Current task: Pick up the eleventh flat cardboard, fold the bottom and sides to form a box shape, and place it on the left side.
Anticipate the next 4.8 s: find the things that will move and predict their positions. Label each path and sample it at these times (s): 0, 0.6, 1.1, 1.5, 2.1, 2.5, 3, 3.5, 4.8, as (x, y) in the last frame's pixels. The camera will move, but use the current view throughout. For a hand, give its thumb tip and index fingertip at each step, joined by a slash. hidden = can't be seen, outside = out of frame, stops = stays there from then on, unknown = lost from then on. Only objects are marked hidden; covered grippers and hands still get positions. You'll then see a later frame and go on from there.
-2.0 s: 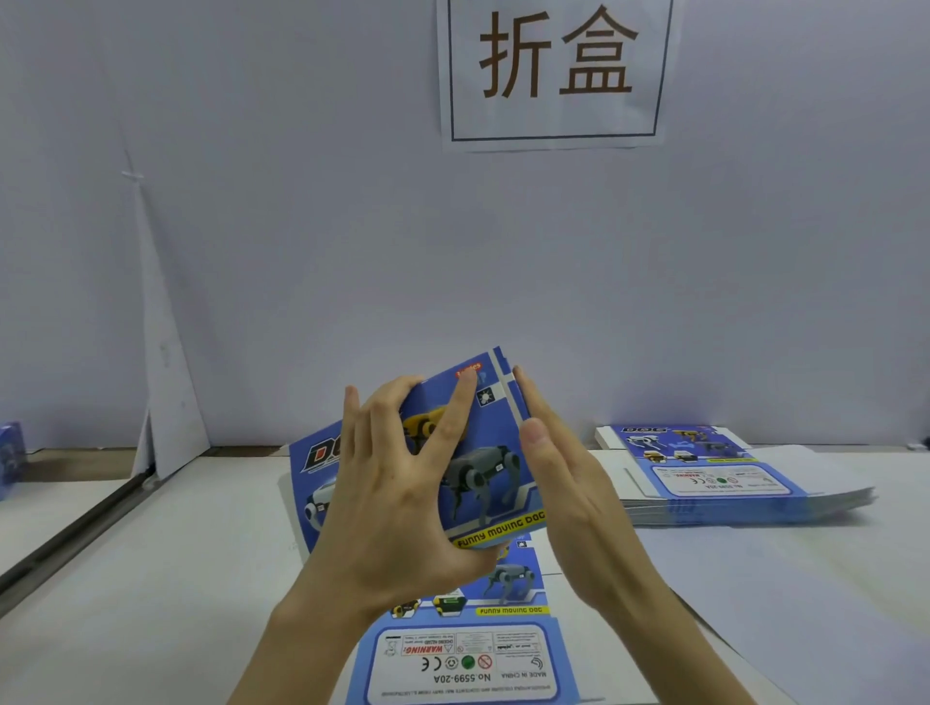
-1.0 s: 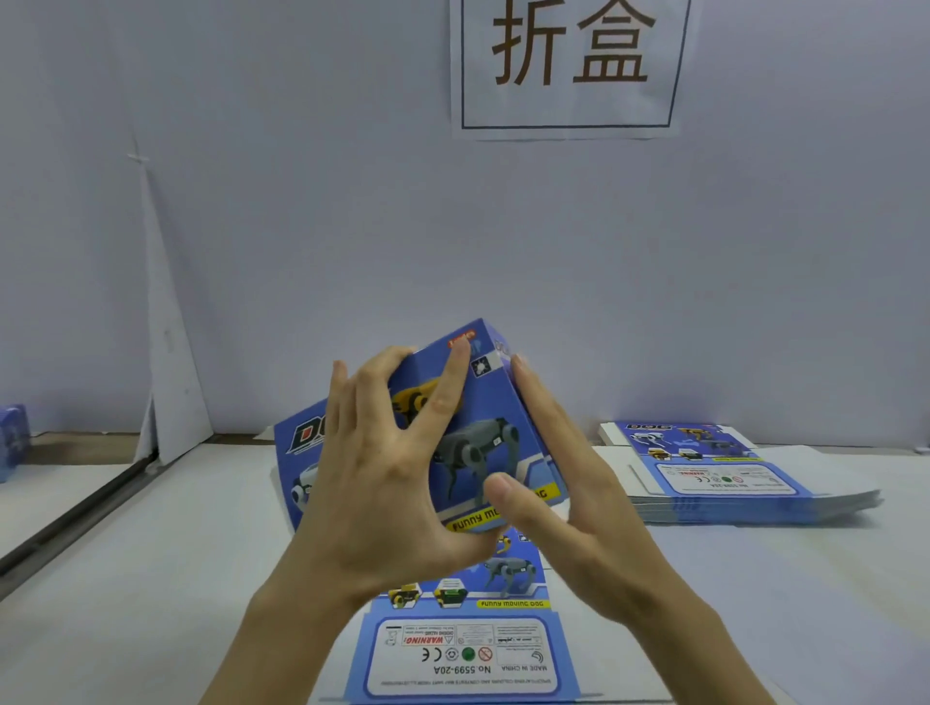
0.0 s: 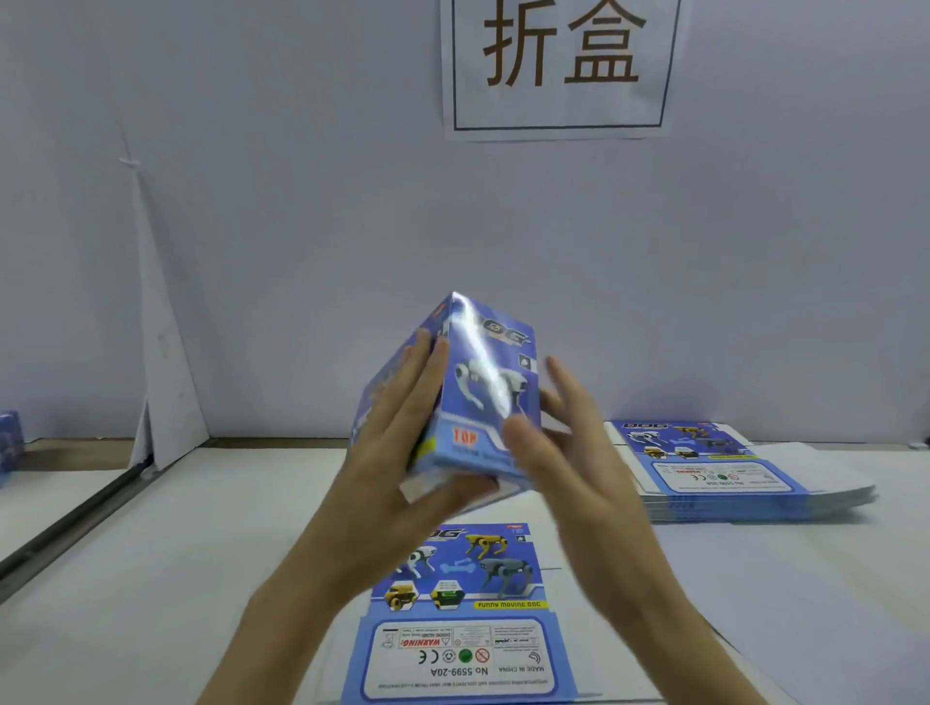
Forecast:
blue robot dog toy box: (450, 395) (469, 395) (459, 378) (503, 543) (491, 528) (484, 532) (491, 527) (482, 529) (489, 537)
left hand: (492, 471)/(440, 328) (483, 474)/(529, 405) (411, 433)/(379, 369) (494, 563)/(464, 475) (475, 543)/(437, 423) (387, 449)/(418, 407) (457, 511)/(420, 451) (469, 548)/(448, 498) (478, 551)/(454, 497)
right hand: (500, 421)/(532, 343) (567, 398)/(530, 396) (546, 498)/(505, 465) (568, 435)/(526, 440) (562, 452)/(590, 397) (576, 462)/(555, 447) (590, 477)/(557, 452) (497, 349)/(509, 353) (500, 402)/(504, 420)

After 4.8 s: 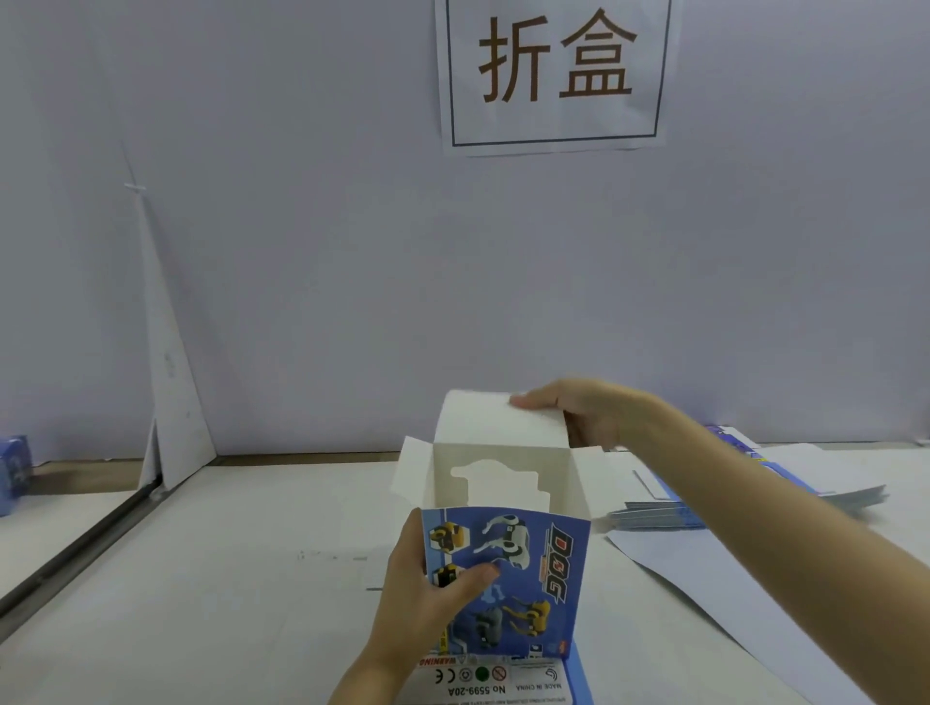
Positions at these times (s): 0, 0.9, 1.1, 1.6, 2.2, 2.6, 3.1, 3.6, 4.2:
blue robot dog toy box: (501, 549) (500, 545) (504, 548) (501, 545) (472, 450) (473, 442) (520, 434) (510, 401) outside
left hand: (491, 564)/(465, 510) (487, 555)/(464, 511) (488, 557)/(465, 513) (489, 560)/(460, 507) (453, 456)/(469, 487) (445, 430)/(457, 461) (491, 441)/(412, 354) (438, 509)/(419, 378) (164, 418)/(120, 392)
right hand: (507, 413)/(511, 432) (506, 340)/(487, 361) (502, 371)/(494, 364) (539, 342)/(531, 318) (518, 464)/(545, 388) (507, 484)/(545, 380) (539, 472)/(520, 445) (522, 503)/(533, 401) (481, 493)/(472, 447)

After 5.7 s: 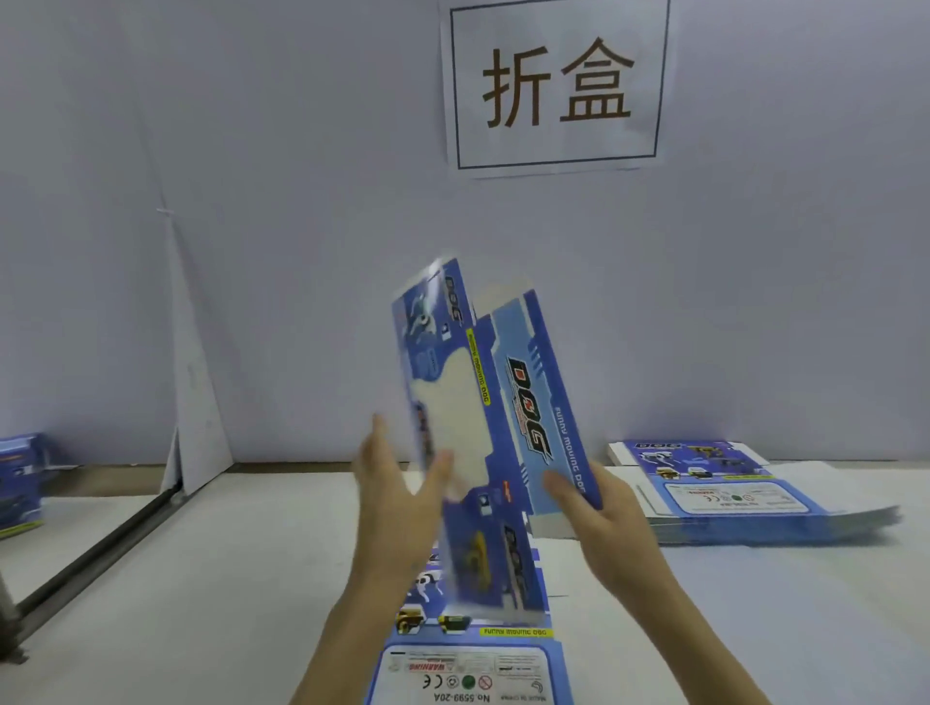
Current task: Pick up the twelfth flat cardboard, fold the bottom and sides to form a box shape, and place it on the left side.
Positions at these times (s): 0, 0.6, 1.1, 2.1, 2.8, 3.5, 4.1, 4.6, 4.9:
blue robot dog toy box: (487, 436) (457, 430) (523, 394) (499, 421) (477, 402) (517, 431) (516, 464) stops
left hand: (449, 443)/(395, 399) (466, 477)/(456, 433) (579, 546)/(503, 383) (526, 462)/(508, 424) (513, 485)/(507, 422) (458, 454)/(451, 435) (455, 467)/(442, 443) (456, 471)/(444, 445) (463, 466)/(442, 437)
right hand: (541, 475)/(531, 459) (484, 562)/(495, 422) (544, 511)/(550, 441) (504, 496)/(529, 413) (531, 483)/(513, 422) (571, 449)/(578, 439) (572, 456)/(571, 463) (576, 457)/(575, 472) (573, 451)/(568, 460)

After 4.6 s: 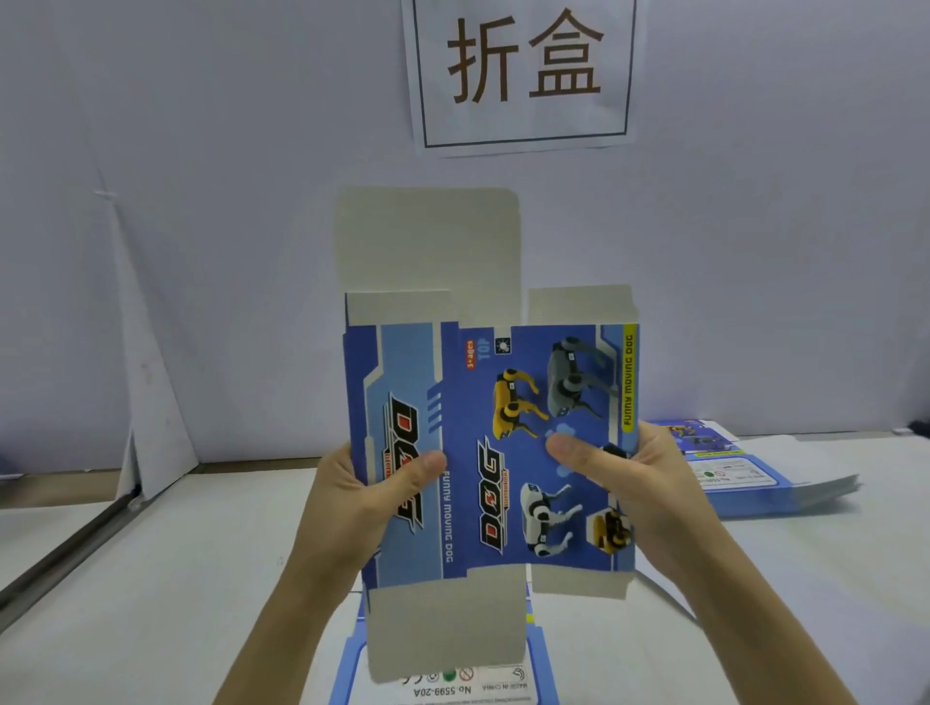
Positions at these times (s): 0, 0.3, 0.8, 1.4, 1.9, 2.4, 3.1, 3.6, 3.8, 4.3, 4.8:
blue robot dog toy box: (491, 448) (487, 446) (502, 419) (532, 453) (474, 455) (480, 451) (526, 450) (487, 460) (499, 475) (476, 422) (488, 434)
left hand: (429, 461)/(416, 435) (435, 456)/(413, 427) (486, 520)/(445, 411) (512, 528)/(456, 419) (483, 502)/(450, 404) (483, 512)/(451, 403) (472, 433)/(502, 426) (402, 445)/(409, 478) (411, 441)/(420, 457) (515, 480)/(460, 383) (496, 547)/(382, 354)
right hand: (551, 441)/(551, 457) (549, 436)/(544, 444) (637, 381)/(541, 377) (629, 413)/(549, 416) (576, 402)/(571, 440) (542, 428)/(546, 462) (597, 434)/(614, 478) (558, 425)/(572, 467) (563, 466)/(561, 455) (533, 461)/(516, 491) (612, 366)/(601, 354)

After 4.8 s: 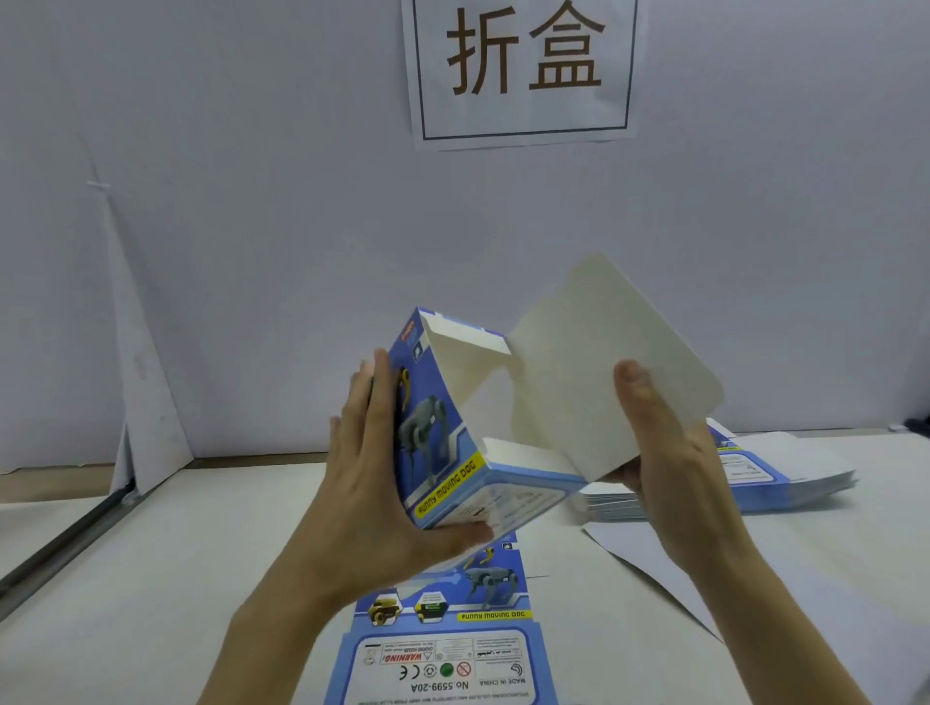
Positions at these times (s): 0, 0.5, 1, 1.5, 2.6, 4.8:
blue robot dog toy box: (487, 429) (467, 446) (493, 403) (470, 433) (443, 470) (429, 476)
left hand: (495, 543)/(379, 347) (507, 555)/(441, 353) (487, 522)/(386, 320) (478, 532)/(394, 330) (529, 548)/(470, 368) unknown
right hand: (613, 360)/(602, 348) (517, 483)/(492, 470) (592, 403)/(540, 389) (569, 415)/(562, 416) (646, 364)/(597, 343) (478, 459)/(496, 334)

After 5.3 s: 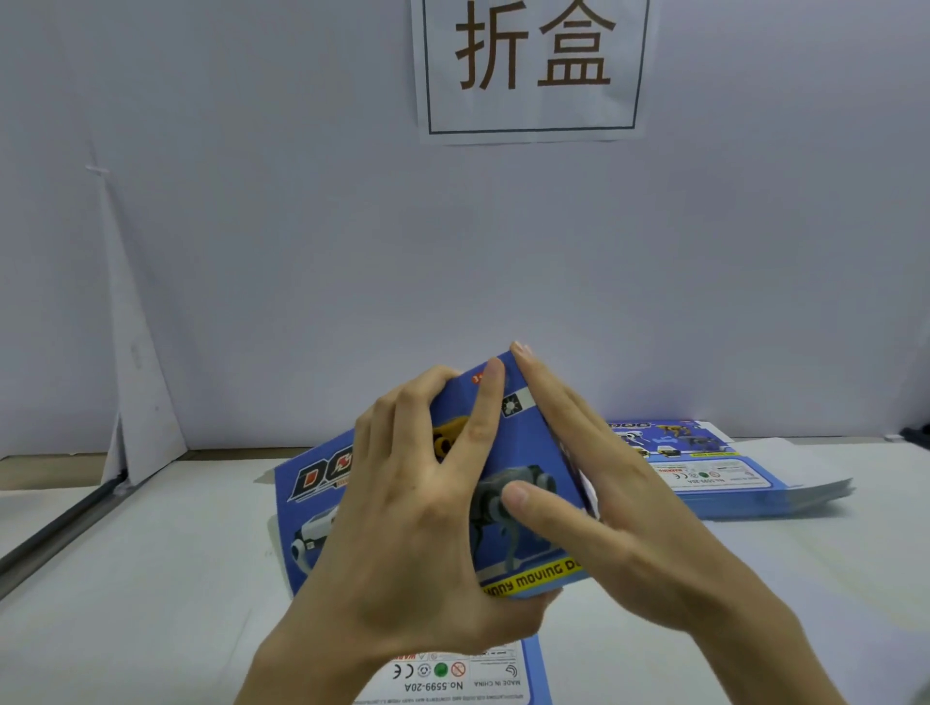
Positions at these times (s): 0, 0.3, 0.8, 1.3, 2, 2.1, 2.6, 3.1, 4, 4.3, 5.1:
blue robot dog toy box: (430, 472) (429, 471) (427, 469) (446, 405) (489, 545) (483, 543) (481, 544) (480, 556) (464, 563) (455, 579) (467, 559)

